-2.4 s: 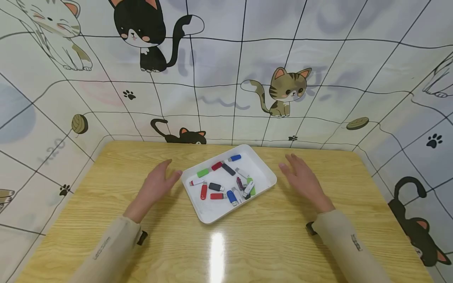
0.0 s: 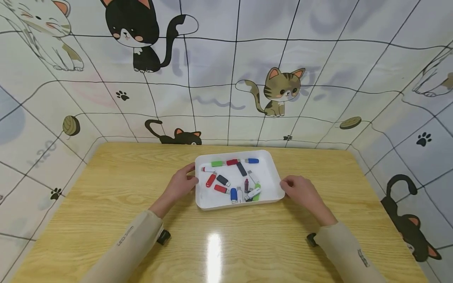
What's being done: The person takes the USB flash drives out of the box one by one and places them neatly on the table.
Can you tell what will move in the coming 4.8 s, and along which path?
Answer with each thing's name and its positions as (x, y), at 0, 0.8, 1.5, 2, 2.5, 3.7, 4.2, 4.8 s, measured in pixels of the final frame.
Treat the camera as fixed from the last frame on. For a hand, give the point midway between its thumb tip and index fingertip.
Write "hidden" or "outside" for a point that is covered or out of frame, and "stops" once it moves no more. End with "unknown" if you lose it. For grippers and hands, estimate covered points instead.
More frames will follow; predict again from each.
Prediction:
white and silver USB drive: (254, 193) (254, 193) (253, 192) (253, 191) (254, 191) (280, 178) (303, 172) (301, 188)
right hand: (285, 185) (261, 187) (253, 196) (252, 197) (253, 196) (283, 180) (304, 172) (304, 187)

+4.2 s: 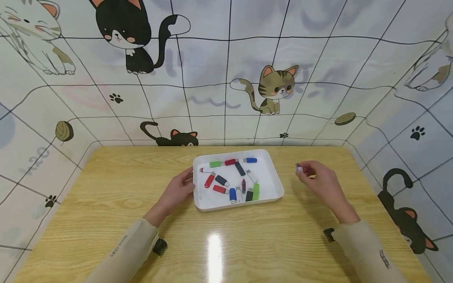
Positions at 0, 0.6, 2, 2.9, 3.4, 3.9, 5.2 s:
white and silver USB drive: (299, 168) (298, 184) (297, 188) stops
dark red swivel USB drive: (243, 186) (243, 186) (243, 186) (243, 186) (242, 182) (241, 179) (248, 176)
right hand: (301, 169) (301, 184) (298, 171) (250, 183) (245, 186) (244, 181) (250, 179)

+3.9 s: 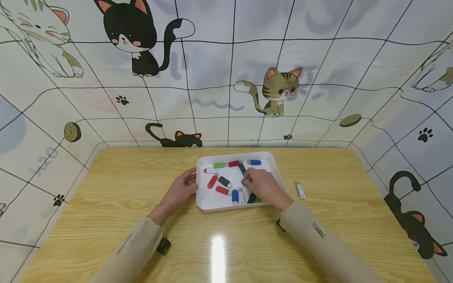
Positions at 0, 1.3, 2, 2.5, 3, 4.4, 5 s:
dark red swivel USB drive: (245, 180) (252, 177) (282, 172) (306, 176) (310, 186) (310, 191) (310, 191)
right hand: (247, 182) (253, 181) (284, 174) (307, 176) (311, 181) (315, 181) (302, 174)

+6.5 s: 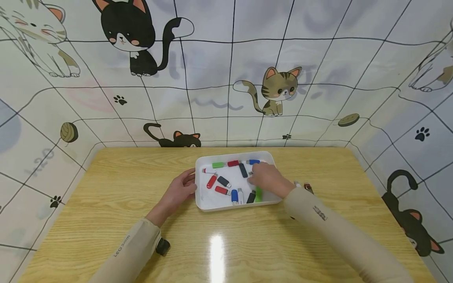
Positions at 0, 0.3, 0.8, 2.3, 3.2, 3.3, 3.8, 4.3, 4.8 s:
white USB drive: (251, 175) (252, 174) (252, 175) (290, 168) (316, 172) (318, 173) (319, 178) (318, 185) (318, 188)
right hand: (254, 180) (254, 179) (255, 178) (291, 169) (318, 172) (319, 172) (321, 178) (319, 183) (319, 187)

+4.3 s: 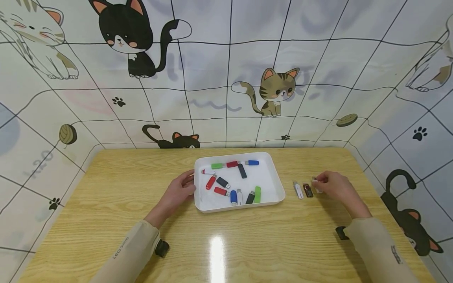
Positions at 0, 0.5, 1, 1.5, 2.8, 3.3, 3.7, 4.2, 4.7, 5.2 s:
right hand: (318, 183) (318, 187) (320, 181) (307, 168) (250, 163) (245, 169) stops

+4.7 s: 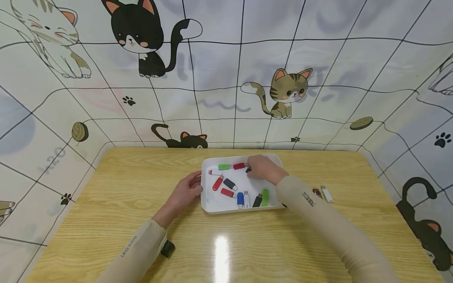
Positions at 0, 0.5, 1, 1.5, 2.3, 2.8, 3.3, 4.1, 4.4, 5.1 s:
black USB drive: (249, 171) (250, 172) (255, 171) (270, 172) (308, 177) (330, 183) (338, 188) (338, 194) (338, 193) hidden
right hand: (252, 172) (253, 173) (256, 170) (270, 170) (307, 174) (329, 178) (338, 184) (339, 190) (339, 189) (306, 178)

